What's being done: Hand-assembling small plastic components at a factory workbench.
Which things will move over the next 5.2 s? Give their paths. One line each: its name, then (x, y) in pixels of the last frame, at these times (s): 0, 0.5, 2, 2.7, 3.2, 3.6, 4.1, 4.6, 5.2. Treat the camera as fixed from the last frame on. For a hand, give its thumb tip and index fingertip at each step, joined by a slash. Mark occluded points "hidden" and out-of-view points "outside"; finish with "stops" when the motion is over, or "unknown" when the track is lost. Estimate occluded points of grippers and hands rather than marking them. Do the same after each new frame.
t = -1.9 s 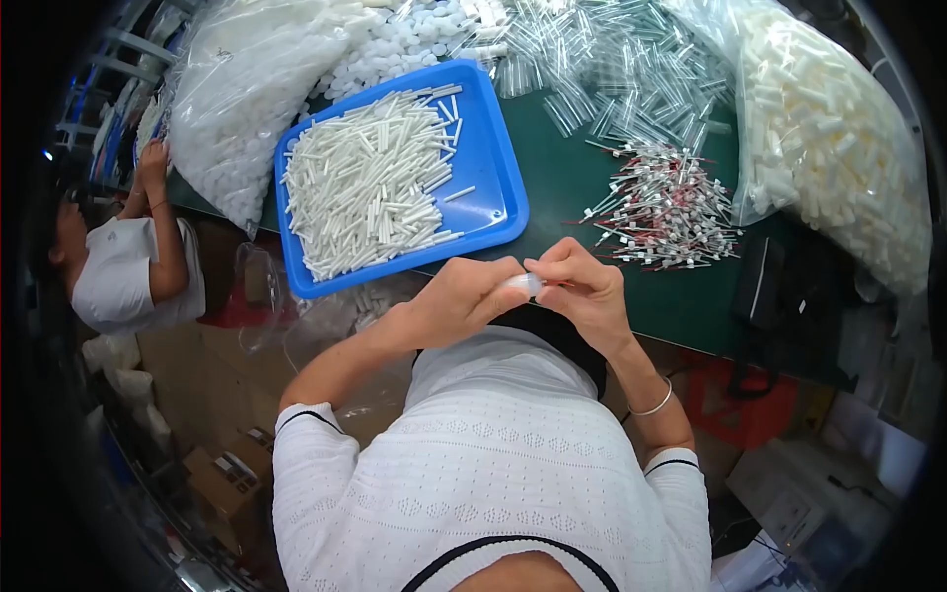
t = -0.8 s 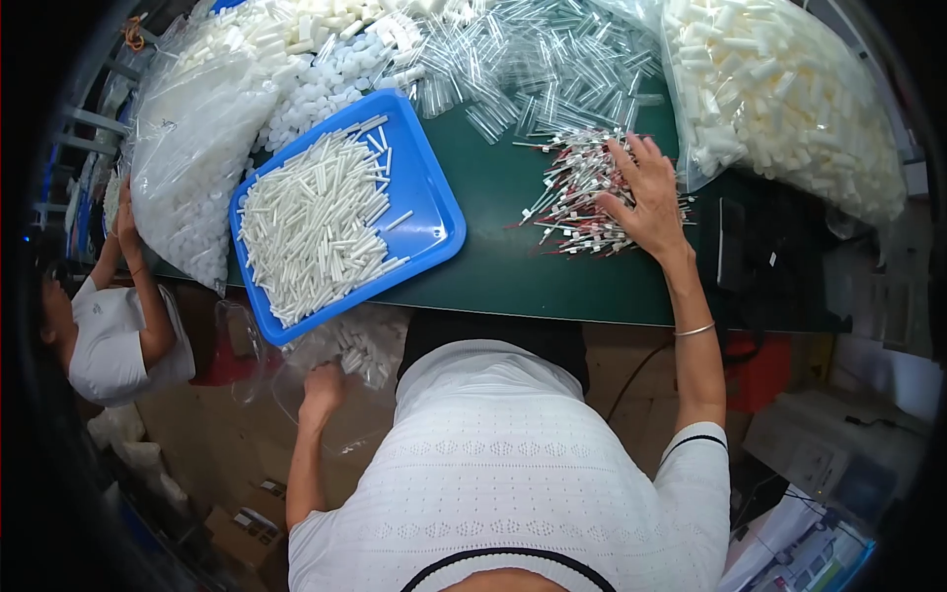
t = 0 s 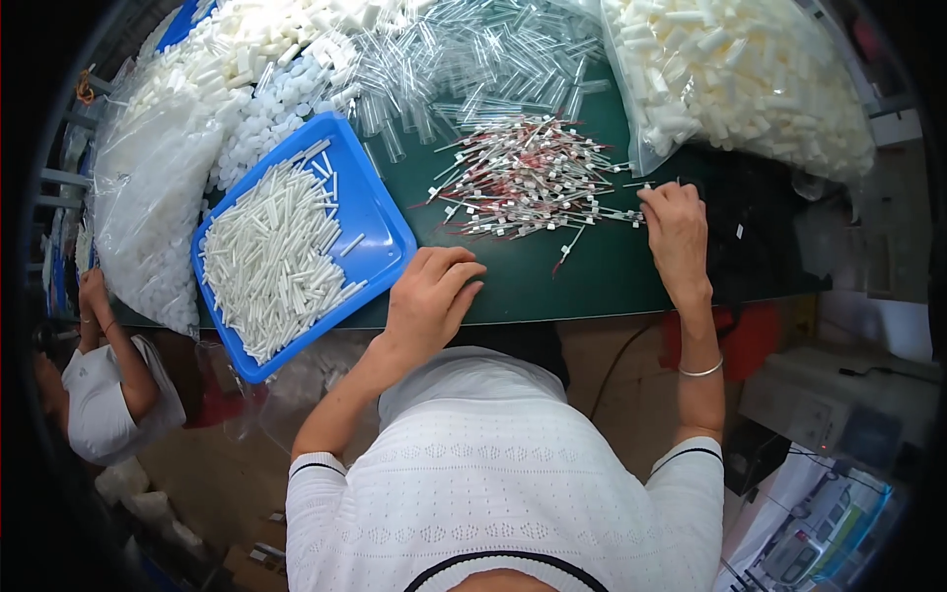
thin red-wired component: hidden hidden (437, 267) (438, 277) (422, 278) (425, 284) (429, 237) (424, 246) (430, 264)
small translucent round cap: hidden hidden (389, 243) (391, 265) (405, 274) (422, 288) (448, 219) (440, 232) (437, 257)
thin white tube: (351, 246) (351, 246) (351, 246) (351, 246) (351, 246) (351, 246) (369, 243) (403, 262) (417, 269)
left hand: (475, 285)/(480, 269) (543, 262)/(535, 257) (367, 243)/(384, 226) (375, 271)/(388, 247) (396, 282)/(401, 261) (422, 302)/(413, 277) (368, 248)/(363, 241) (400, 273)/(402, 259) (413, 280)/(416, 265)
right hand: (644, 205)/(642, 192) (596, 241)/(592, 221) (430, 267)/(442, 269) (432, 276)/(446, 279) (418, 284)/(421, 279) (428, 287)/(415, 279) (454, 217)/(436, 207) (448, 232)/(431, 216) (435, 258)/(431, 254)

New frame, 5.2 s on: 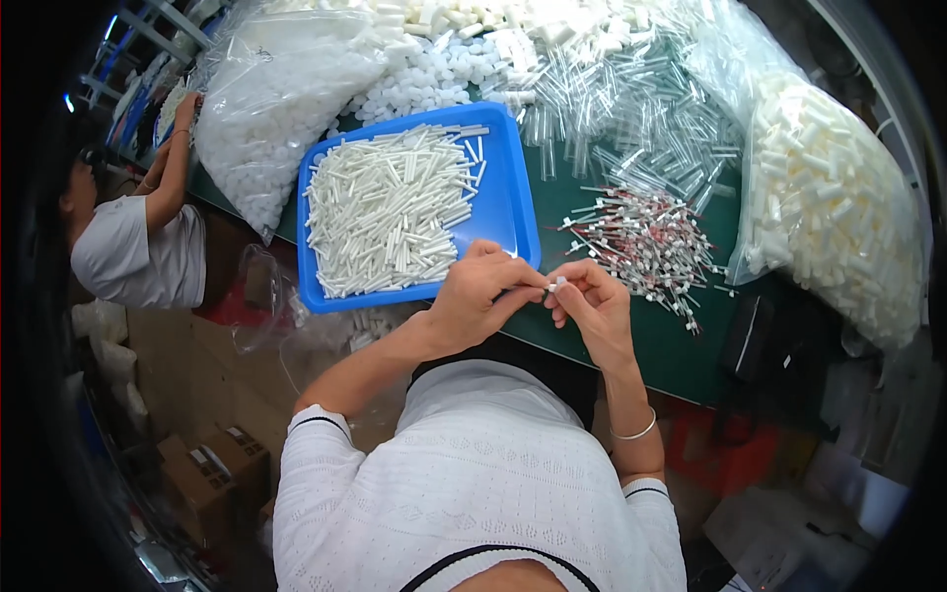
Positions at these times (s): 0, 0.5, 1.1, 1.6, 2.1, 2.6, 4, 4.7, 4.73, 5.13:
thin red-wired component: (550, 287) (598, 261) hidden hidden hidden hidden hidden hidden hidden hidden
small translucent round cap: (559, 284) (607, 262) (620, 254) (565, 267) (555, 279) hidden (557, 312) (554, 318) (556, 319) (563, 300)
thin white tube: (542, 287) (579, 255) (592, 244) (539, 261) hidden hidden hidden hidden hidden hidden
white foam sleeve: hidden hidden (518, 119) (527, 271) (526, 276) (580, 263) (545, 310) (541, 318) stops
left hand: (532, 294)/(543, 283) (493, 34)/(494, 37) (508, 118)/(506, 110) (509, 279)/(521, 259) (516, 284)/(531, 262) (543, 200)/(556, 194) (543, 302)/(542, 311) (543, 333)/(546, 314) (546, 334)/(547, 316) (550, 295)/(545, 348)
right hand: (558, 284)/(555, 280) (604, 274)/(605, 247) (616, 258)/(607, 242) (579, 266)/(555, 253) (552, 291)/(553, 263) (585, 278)/(593, 260) (561, 316)/(561, 309) (557, 324)/(551, 307) (559, 325)/(554, 308) (562, 309)/(563, 289)

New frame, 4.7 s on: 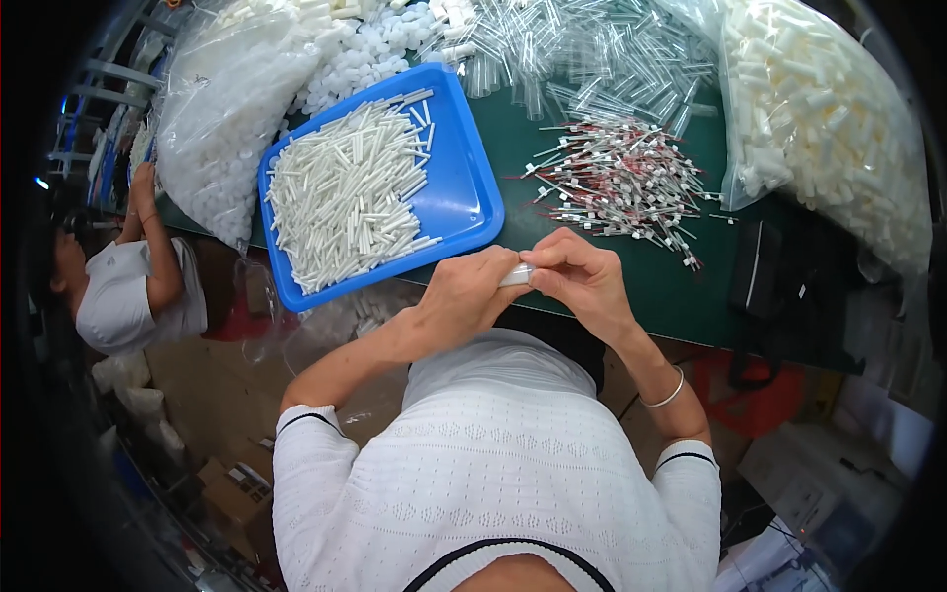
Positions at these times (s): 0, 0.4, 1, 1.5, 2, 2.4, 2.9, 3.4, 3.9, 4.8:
small translucent round cap: (530, 272) (531, 250) (502, 261) hidden hidden hidden hidden hidden hidden hidden
white foam sleeve: (515, 275) (512, 277) (497, 291) hidden hidden hidden hidden hidden hidden hidden
clear plastic tube: (515, 275) (512, 277) (497, 291) hidden hidden hidden hidden hidden hidden hidden
thin red-wired component: hidden hidden hidden hidden (603, 132) (594, 172) (562, 197) (537, 239) (523, 258) (509, 243)
small translucent round cap: hidden hidden hidden hidden hidden hidden hidden (469, 175) (480, 224) (492, 239)
left hand: (522, 290)/(520, 270) (515, 247)/(521, 306) (480, 259)/(515, 299) (378, 250)/(378, 245) (403, 7)/(399, 8) (400, 13)/(402, 13) (398, 44)/(398, 36) (452, 175)/(475, 155) (459, 225)/(486, 206) (482, 249)/(495, 221)
right hand: (533, 278)/(524, 261) (532, 260)/(530, 238) (503, 319)/(506, 252) (546, 177)/(543, 167) (602, 139)/(597, 120) (594, 171)/(584, 169) (562, 199)/(549, 207) (538, 241)/(550, 250) (524, 257)/(541, 265) (511, 250)/(514, 252)

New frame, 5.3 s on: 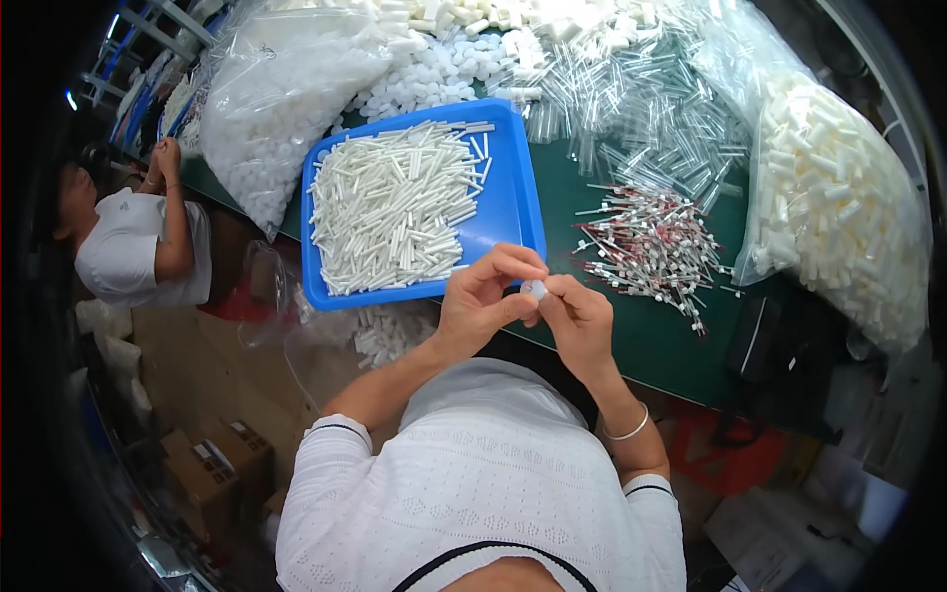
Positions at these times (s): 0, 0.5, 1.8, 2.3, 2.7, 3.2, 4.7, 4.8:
thin red-wired component: (540, 290) (552, 301) (572, 255) (618, 250) hidden hidden hidden hidden
small translucent round cap: (534, 290) (564, 281) (579, 252) (626, 248) (580, 226) (559, 255) hidden hidden
thin white tube: hidden (481, 131) (551, 250) (597, 251) (555, 219) hidden hidden hidden
white foam sleeve: hidden hidden hidden hidden (540, 229) (530, 254) (531, 288) (519, 297)
left hand: (531, 303)/(537, 280) (474, 146)/(477, 146) (549, 240)/(554, 232) (475, 34)/(474, 31) (527, 240)/(535, 215) (511, 262)/(530, 230) (516, 300)/(530, 279) (512, 306)/(523, 289)
right hand: (538, 298)/(534, 290) (568, 288)/(555, 269) (577, 259)/(574, 242) (627, 256)/(623, 234) (594, 227)/(575, 213) (559, 262)/(555, 242) (548, 302)/(548, 276) (536, 312)/(539, 280)

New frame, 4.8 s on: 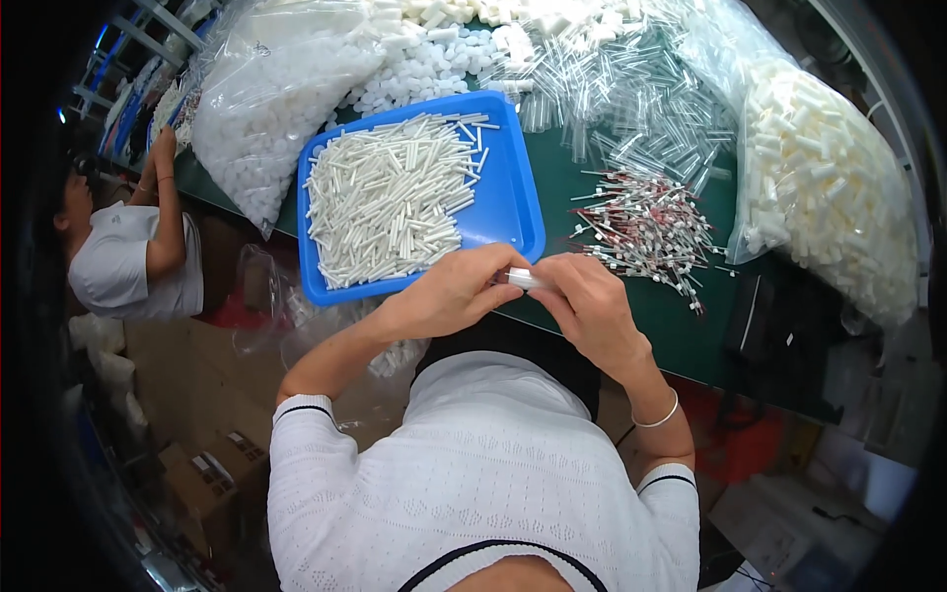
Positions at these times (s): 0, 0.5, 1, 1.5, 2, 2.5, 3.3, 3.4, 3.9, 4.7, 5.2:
white foam sleeve: (522, 278) (529, 287) (516, 290) (529, 279) (530, 283) (535, 309) hidden hidden hidden hidden hidden
clear plastic tube: (509, 277) (526, 287) (516, 290) (529, 279) (530, 283) (535, 309) hidden hidden hidden hidden hidden
thin red-wired component: hidden hidden hidden hidden hidden hidden (589, 206) (610, 198) (624, 207) (555, 272) (547, 273)
left hand: (515, 290)/(525, 272) (522, 287)/(520, 295) (525, 309)/(523, 286) (534, 296)/(530, 272) (531, 290)/(529, 295) (520, 273)/(550, 314) (439, 180)/(440, 180) (451, 117)/(452, 115) (463, 86)/(466, 78) (492, 249)/(511, 232) (509, 266)/(520, 241)
right hand: (539, 294)/(542, 260) (545, 293)/(541, 281) (542, 300)/(535, 276) (543, 294)/(539, 263) (554, 295)/(553, 251) (536, 325)/(550, 272) (602, 217)/(603, 215) (619, 206)/(617, 207) (625, 214)/(616, 194) (553, 276)/(561, 276) (548, 279)/(555, 276)

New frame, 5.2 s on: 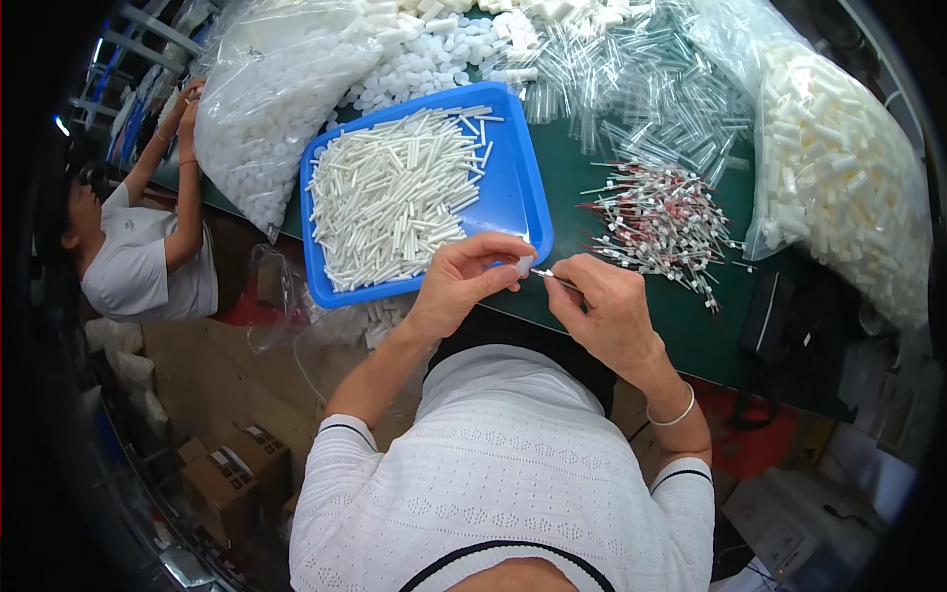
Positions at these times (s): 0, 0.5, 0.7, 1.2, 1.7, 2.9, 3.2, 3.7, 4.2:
thin red-wired component: (552, 277) (549, 273) (543, 276) (543, 293) (571, 211) (564, 222) hidden hidden hidden
small translucent round cap: (524, 265) (536, 270) (535, 273) (556, 271) (604, 202) (571, 218) (606, 217) (566, 206) (559, 245)
thin white tube: hidden hidden hidden hidden (532, 229) (547, 221) (576, 216) (537, 217) hidden
white foam sleeve: hidden hidden hidden hidden hidden hidden hidden (524, 212) (520, 250)
left hand: (514, 269)/(525, 242) (534, 284)/(538, 255) (534, 293)/(536, 264) (484, 155)/(476, 151) (527, 240)/(532, 226) (517, 205)/(523, 191) (434, 27)/(437, 23) (524, 225)/(521, 201) (508, 266)/(514, 244)
right hand: (553, 283)/(561, 280) (546, 282)/(547, 272) (540, 286)/(531, 280) (558, 281)/(541, 258) (613, 207)/(594, 187) (568, 225)/(568, 207) (602, 232)/(603, 204) (578, 208)/(560, 192) (571, 242)/(549, 231)

